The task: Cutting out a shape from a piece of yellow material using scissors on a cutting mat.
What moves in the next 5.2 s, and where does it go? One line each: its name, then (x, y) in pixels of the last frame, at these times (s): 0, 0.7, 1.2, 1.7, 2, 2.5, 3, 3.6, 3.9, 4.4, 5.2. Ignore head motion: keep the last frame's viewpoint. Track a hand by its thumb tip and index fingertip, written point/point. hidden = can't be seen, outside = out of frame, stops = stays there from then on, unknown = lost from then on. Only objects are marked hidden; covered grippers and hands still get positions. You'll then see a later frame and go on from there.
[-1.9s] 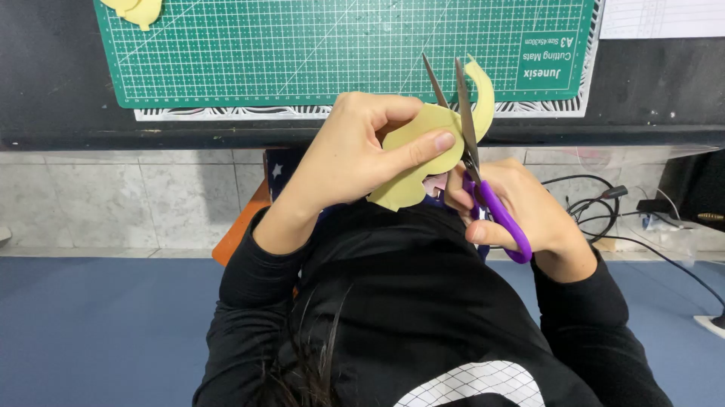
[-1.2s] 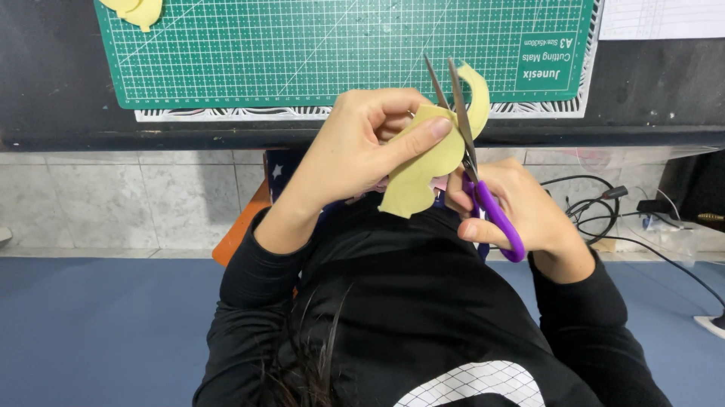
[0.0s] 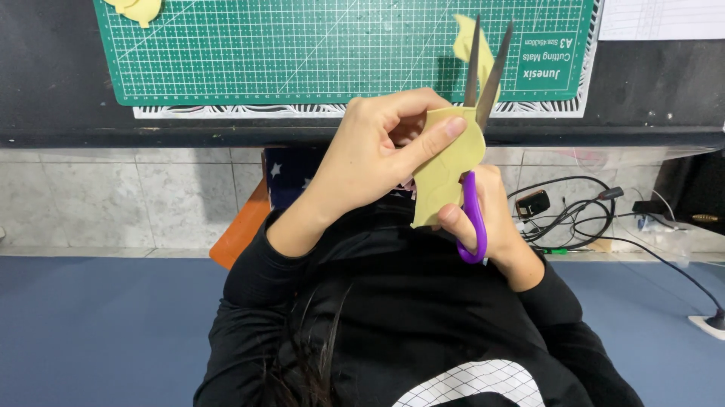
purple-handled scissors: (471, 149) (696, 21) (522, 44) (494, 122) (499, 121) (500, 120) (499, 120) (484, 82) (472, 98) (483, 123) (485, 118)
yellow two-lobed foam cutout: (449, 163) (457, 87) (465, 25) (435, 66) (429, 86) (425, 86) (423, 84) (434, 31) (414, 9) (437, 21) (449, 25)
large ragged yellow foam sheet: (476, 50) outside outside outside stops
left hand: (461, 129)/(459, 131) outside outside (474, 57)/(469, 55) (466, 85)/(459, 83) (463, 85)/(452, 87) (460, 85)/(451, 88) (463, 123)/(463, 59) (461, 67)/(453, 65) (451, 78)/(431, 85) (458, 80)/(438, 87)
right hand: (442, 209)/(433, 186) outside (475, 99)/(487, 100) (483, 190)/(482, 173) (493, 198)/(497, 176) (479, 193)/(507, 173) (471, 189)/(510, 176) (434, 159)/(453, 155) (418, 170)/(443, 164) (466, 210)/(486, 181) (463, 210)/(482, 176)

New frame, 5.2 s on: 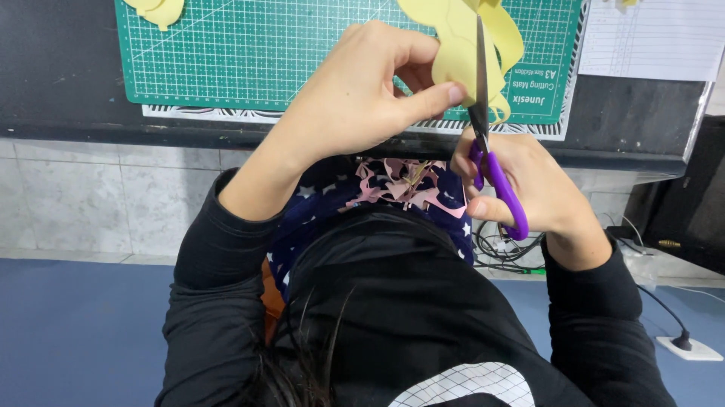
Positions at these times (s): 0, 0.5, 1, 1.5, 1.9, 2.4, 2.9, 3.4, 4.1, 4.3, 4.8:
purple-handled scissors: (481, 131) (484, 134) (481, 135) (461, 144) (462, 143) (462, 146) (466, 142) stops
yellow two-lobed foam cutout: (455, 45) (456, 48) (456, 50) (429, 64) (426, 64) (433, 61) (436, 62) (445, 62) (450, 65) (451, 67) (460, 74)
left hand: (461, 93)/(442, 100) (464, 96)/(443, 102) (463, 88)/(451, 97) (450, 118)/(434, 131) (452, 119)/(434, 135) (448, 112)/(444, 122) (451, 115)/(437, 131) (453, 106)/(447, 118) (453, 111)/(446, 127) (451, 110)/(447, 123) (459, 115)/(447, 132)
right hand: (461, 213)/(476, 185) (457, 208)/(483, 189) (454, 209)/(478, 193) (444, 210)/(433, 190) (447, 202)/(437, 192) (441, 205)/(440, 198) (451, 201)/(445, 195) (438, 203)/(445, 196) (451, 205)/(451, 198) (445, 207)/(451, 201) (456, 207)/(448, 192)

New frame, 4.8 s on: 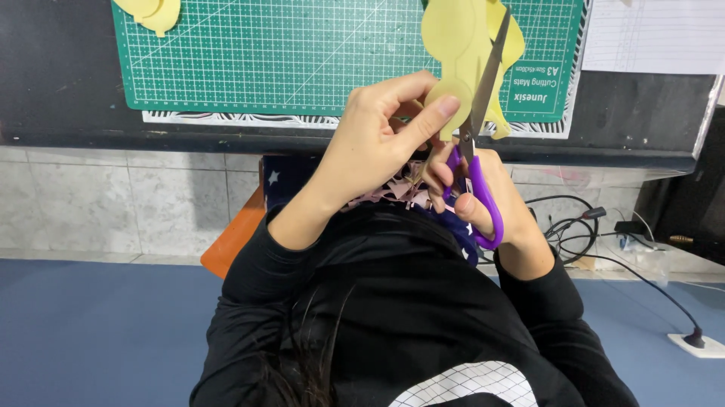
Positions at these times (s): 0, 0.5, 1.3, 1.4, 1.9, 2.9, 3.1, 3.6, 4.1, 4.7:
purple-handled scissors: (468, 137) (465, 142) (466, 143) (467, 143) (472, 140) (479, 146) (480, 148) (483, 143) (469, 151) (469, 142)
yellow two-lobed foam cutout: (457, 66) (453, 73) (457, 79) (457, 80) (466, 85) (474, 102) (474, 104) (473, 101) (475, 95) (470, 104)
left hand: (456, 109)/(444, 126) (447, 113)/(438, 129) (448, 116)/(441, 128) (449, 115)/(440, 131) (452, 115)/(449, 133) (453, 130)/(441, 146) (454, 131)/(439, 147) (455, 110)/(455, 113) (455, 106)/(455, 110) (458, 118)/(458, 112)
right hand: (454, 203)/(447, 187) (446, 210)/(455, 199) (450, 214)/(457, 199) (449, 215)/(460, 201) (466, 223)/(465, 193) (467, 225)/(486, 197) (464, 224)/(490, 198) (461, 220)/(487, 196) (452, 227)/(450, 203) (444, 218)/(447, 192)

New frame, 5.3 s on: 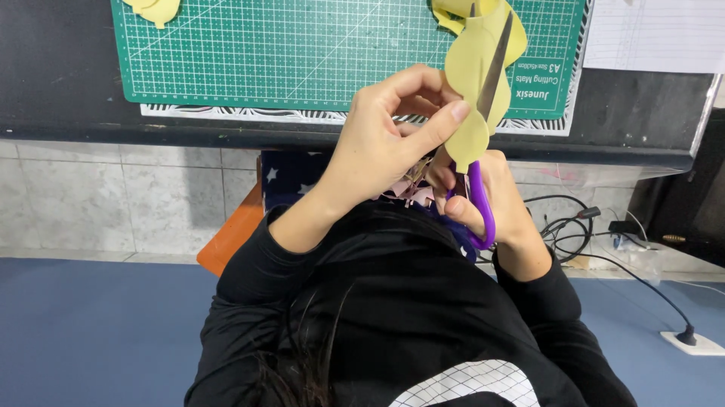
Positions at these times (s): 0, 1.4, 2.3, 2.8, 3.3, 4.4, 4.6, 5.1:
yellow two-lobed foam cutout: (473, 99) (466, 102) (475, 105) (473, 103) (475, 108) (470, 113) (466, 115) (461, 117)
left hand: (463, 114)/(461, 109) (462, 90)/(458, 88) (465, 104)/(464, 90) (461, 95)/(462, 86) (462, 101)/(466, 89) (462, 100)/(464, 97) (459, 99)/(458, 102) (465, 95)/(470, 101)
right hand: (445, 203)/(452, 193) (429, 201)/(445, 190) (455, 192)/(436, 179) (454, 189)/(435, 173) (465, 193)/(435, 171) (467, 191)/(445, 176) (462, 193)/(452, 185) (453, 193)/(447, 186)

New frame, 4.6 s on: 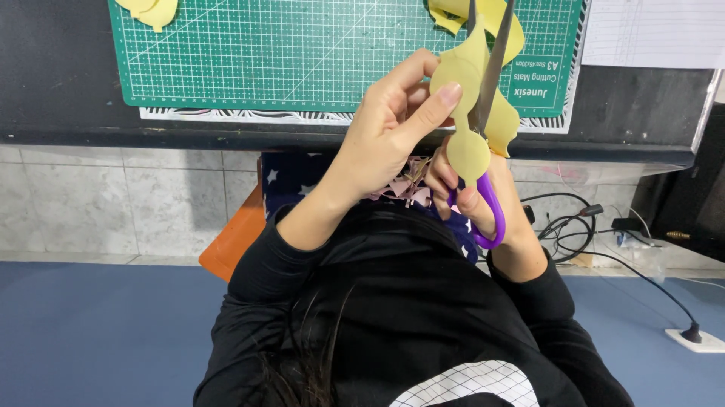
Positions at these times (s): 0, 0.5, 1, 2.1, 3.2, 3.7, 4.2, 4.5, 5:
purple-handled scissors: (473, 140) (472, 133) (476, 132) (477, 137) (480, 137) (481, 139) (485, 140) (477, 132) (469, 101)
yellow two-lobed foam cutout: (462, 113) (457, 115) (457, 120) (443, 133) (430, 134) (433, 139) (437, 139) (452, 137) (443, 117)
narrow yellow foam strip: hidden hidden hidden (504, 98) (499, 87) (499, 96) (498, 95) (502, 86) (496, 56)
left hand: (455, 97)/(454, 100) (460, 92)/(466, 99) (463, 96)/(466, 106) (457, 109)/(452, 122) (453, 107)/(445, 123) (453, 117)/(451, 129) (458, 115)/(451, 124) (461, 104)/(456, 117) (453, 80)/(454, 93)
right hand: (459, 191)/(450, 184) (450, 192)/(445, 184) (465, 193)/(439, 179) (465, 207)/(463, 191) (463, 215)/(479, 196) (469, 221)/(480, 194) (461, 218)/(490, 196) (454, 204)/(461, 188) (433, 153)/(433, 154)

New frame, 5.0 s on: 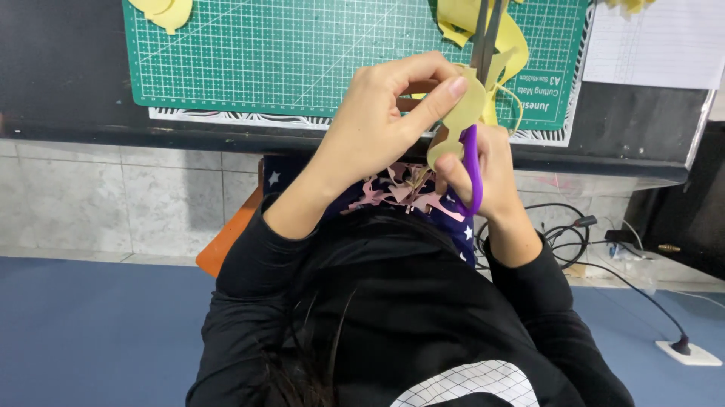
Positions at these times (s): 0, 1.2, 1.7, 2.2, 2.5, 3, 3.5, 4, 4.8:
purple-handled scissors: (473, 109) (628, 140) (609, 148) (578, 141) (531, 103) (526, 74) (589, 135) (467, 159) (468, 153)
yellow two-lobed foam cutout: (458, 120) outside outside stops
narrow yellow foam strip: (498, 68) (458, 95) (463, 111) (429, 114) (431, 110) (424, 111) (425, 95) (425, 104) (424, 117)
left hand: (462, 88)/(461, 100) outside (454, 95)/(457, 76) (423, 108)/(414, 120) (431, 99)/(417, 102) (449, 153)/(453, 104) (454, 104)/(454, 109) (462, 106)/(453, 117) (467, 116)/(458, 125)
right hand: (438, 157)/(437, 160) (580, 175)/(565, 180) (545, 175)/(550, 181) (498, 168)/(520, 169) (469, 133)/(495, 136) (477, 127)/(495, 114) (517, 185)/(514, 158) (434, 222)/(435, 205) (428, 199)/(444, 199)

